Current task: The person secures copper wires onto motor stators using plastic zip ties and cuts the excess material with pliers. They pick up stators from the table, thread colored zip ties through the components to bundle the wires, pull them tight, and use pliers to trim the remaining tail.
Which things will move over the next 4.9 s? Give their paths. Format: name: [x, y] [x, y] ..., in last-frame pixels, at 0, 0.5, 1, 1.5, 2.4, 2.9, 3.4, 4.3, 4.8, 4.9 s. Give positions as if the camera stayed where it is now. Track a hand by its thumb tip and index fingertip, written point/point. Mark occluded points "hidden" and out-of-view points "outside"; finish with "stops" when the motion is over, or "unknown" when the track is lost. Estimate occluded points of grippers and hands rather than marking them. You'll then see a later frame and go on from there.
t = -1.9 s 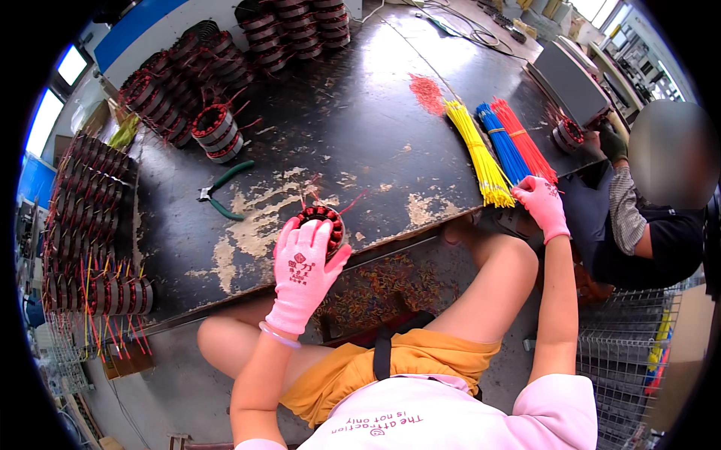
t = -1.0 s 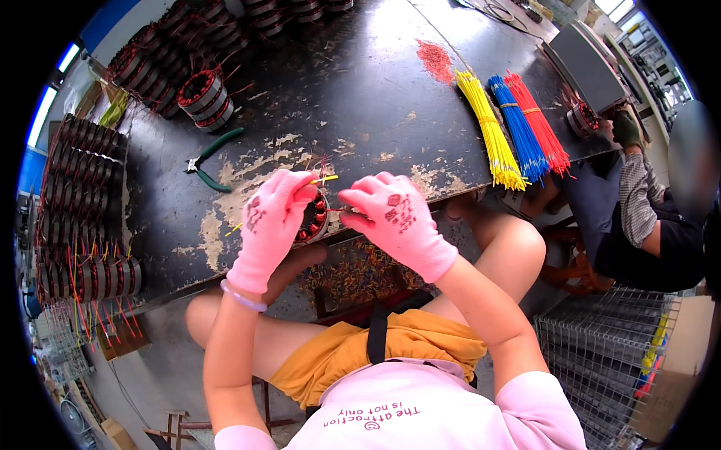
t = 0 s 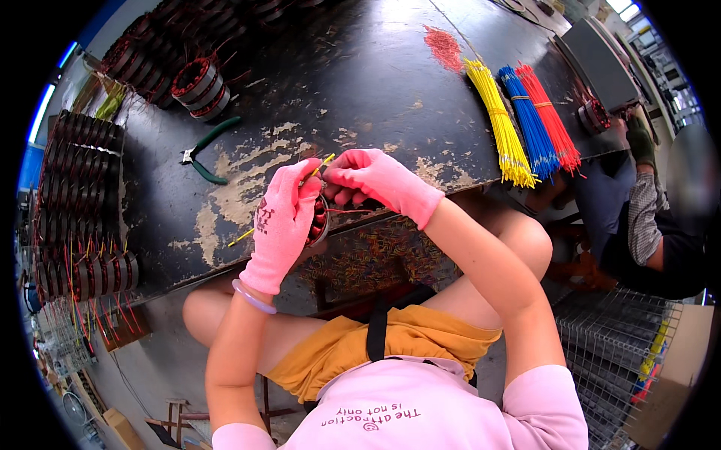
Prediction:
left hand: [311, 188]/[314, 165] [327, 198]/[330, 187] [338, 198]/[333, 191] [334, 202]/[336, 194] [338, 203]/[338, 198] [340, 204]/[341, 198] [335, 208]/[338, 202] [333, 208]/[336, 201] [341, 206]/[343, 197] [348, 207]/[346, 197]
right hand: [332, 172]/[328, 178] [356, 193]/[352, 184] [349, 181]/[347, 178] [351, 198]/[348, 182] [352, 201]/[353, 183] [347, 193]/[353, 201] [373, 189]/[373, 202] [353, 203]/[360, 194] [359, 185]/[354, 201] [366, 182]/[360, 203]

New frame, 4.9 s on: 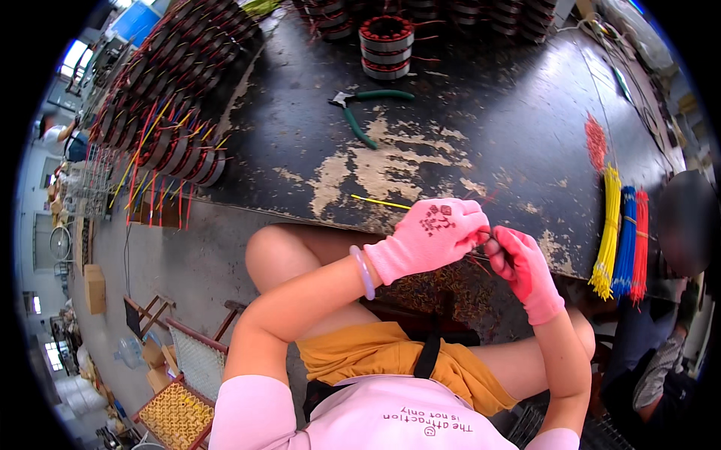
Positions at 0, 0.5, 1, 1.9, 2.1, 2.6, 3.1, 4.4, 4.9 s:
copper-wound motor stator: hidden hidden [439, 233] [428, 233] [430, 234] [447, 241] [474, 252] stops
yellow tie wire: [415, 209] [410, 210] [406, 212] [416, 215] [418, 216] [426, 219] stops
blue tie wire: hidden hidden hidden hidden hidden [608, 255] [418, 215] [423, 215] [408, 212]
left hand: [475, 238]/[478, 229] [473, 236]/[475, 230] [443, 220]/[455, 201] [443, 211]/[451, 192] [445, 211]/[451, 192] [503, 246]/[532, 230] [449, 210]/[467, 188] [460, 225]/[468, 212] [468, 232]/[469, 221]
right hand: [500, 226]/[483, 239] [512, 238]/[516, 233] [466, 223]/[472, 220] [628, 294]/[622, 306] [622, 296]/[613, 312] [593, 313]/[596, 317] [464, 207]/[462, 204] [477, 239]/[485, 232] [486, 225]/[483, 217]

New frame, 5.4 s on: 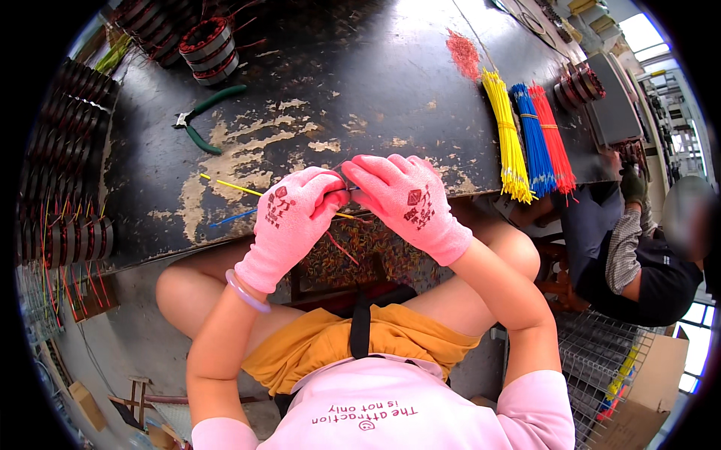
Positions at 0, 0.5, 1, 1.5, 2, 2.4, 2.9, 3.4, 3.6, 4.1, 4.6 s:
left hand: [336, 198]/[337, 187] [334, 200]/[336, 187] [336, 198]/[337, 188] [338, 200]/[339, 191] [337, 200]/[338, 189] [336, 200]/[337, 190] [337, 201]/[337, 190] [305, 188]/[313, 165] [300, 186]/[313, 159] [290, 186]/[306, 164] [383, 200]/[408, 175]
right hand: [359, 199]/[351, 172] [359, 197]/[364, 185] [356, 189]/[360, 176] [353, 182]/[351, 198] [356, 198]/[357, 181] [359, 193]/[365, 190] [355, 202]/[366, 195] [352, 191]/[350, 182] [346, 190]/[348, 179] [558, 191]/[558, 206] [420, 233]/[431, 228]

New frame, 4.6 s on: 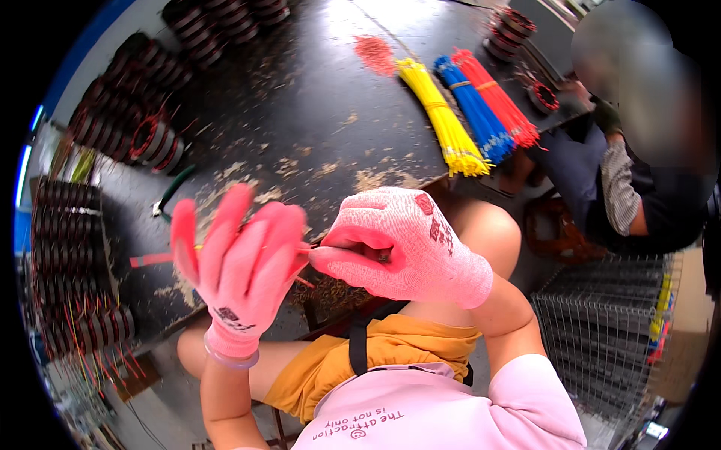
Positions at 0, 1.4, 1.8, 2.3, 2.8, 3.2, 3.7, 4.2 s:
red tie wire: [223, 252] [235, 238] [243, 250] [232, 249] [243, 251] stops
left hand: [295, 238]/[290, 215] [257, 220]/[255, 201] [268, 233]/[264, 206] [271, 232]/[269, 223] [288, 232]/[281, 225] [291, 235]/[287, 226] stops
right hand: [323, 260]/[339, 250] [311, 219]/[310, 213] [289, 221]/[286, 216] [298, 211]/[289, 206] [291, 212]/[288, 208] [301, 224]/[292, 207] [302, 224]/[300, 214] [308, 229]/[308, 233]

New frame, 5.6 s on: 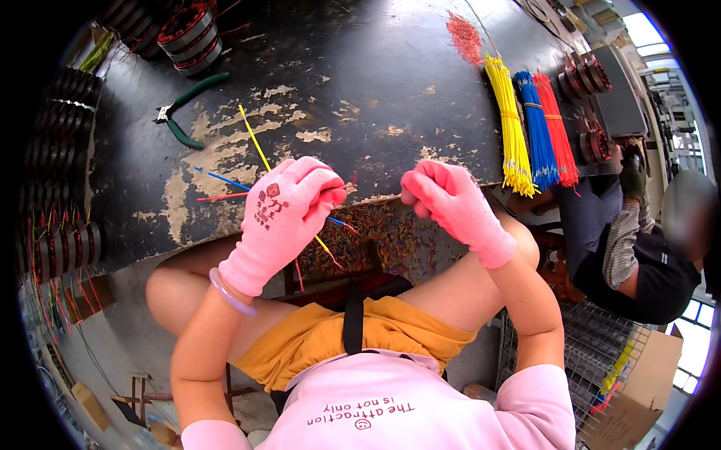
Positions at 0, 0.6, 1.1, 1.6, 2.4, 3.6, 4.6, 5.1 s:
copper-wound motor stator: hidden hidden hidden hidden [290, 202] [274, 178] [275, 180] [283, 170]
red tie wire: [272, 191] [269, 192] [269, 192] [257, 193] [262, 188] stops
green-handled cutting pliers: [179, 111] [179, 111] [179, 111] [179, 111] [179, 111] [400, 189] [378, 189] [398, 188]
left hand: [330, 197]/[334, 188] [330, 194]/[330, 186] [328, 195]/[328, 187] [312, 191]/[314, 173] [292, 240]/[306, 165] [274, 220]/[286, 138] [272, 218]/[290, 139] [290, 208]/[284, 126]
right hand: [393, 185]/[398, 199] [353, 191]/[351, 197] [353, 185]/[356, 178] [332, 182]/[337, 171] [321, 151]/[335, 147] [401, 196]/[379, 204] [376, 197]/[366, 207] [404, 186]/[379, 204]

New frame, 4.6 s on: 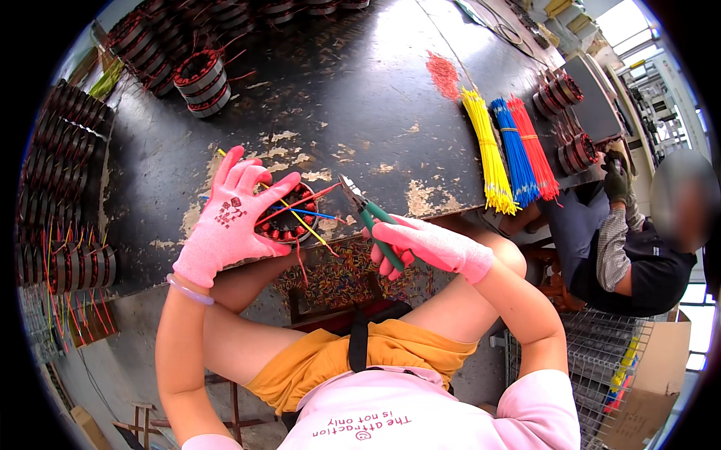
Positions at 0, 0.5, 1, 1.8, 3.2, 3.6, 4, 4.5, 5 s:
copper-wound motor stator: [285, 214] [291, 205] [294, 201] [293, 200] [279, 192] [279, 192] [199, 212] [192, 221] [65, 264]
green-handled cutting pliers: [375, 218] [392, 216] [385, 223] [381, 205] [370, 214] [370, 206] [272, 139] [234, 138] [234, 138]
left hand: [283, 248]/[298, 178] [299, 239]/[291, 166] [303, 232]/[286, 161] [304, 231]/[278, 164] [305, 206]/[255, 171] [302, 208]/[255, 172] [224, 223]/[177, 196] [211, 235]/[169, 201] [88, 281]/[43, 246]
right hand: [374, 226]/[366, 237] [397, 215]/[376, 233] [387, 227]/[373, 243] [384, 205]/[369, 225] [372, 204]/[354, 231] [373, 198]/[362, 221] [276, 167]/[304, 132] [290, 228]/[276, 199] [401, 92]/[405, 68]

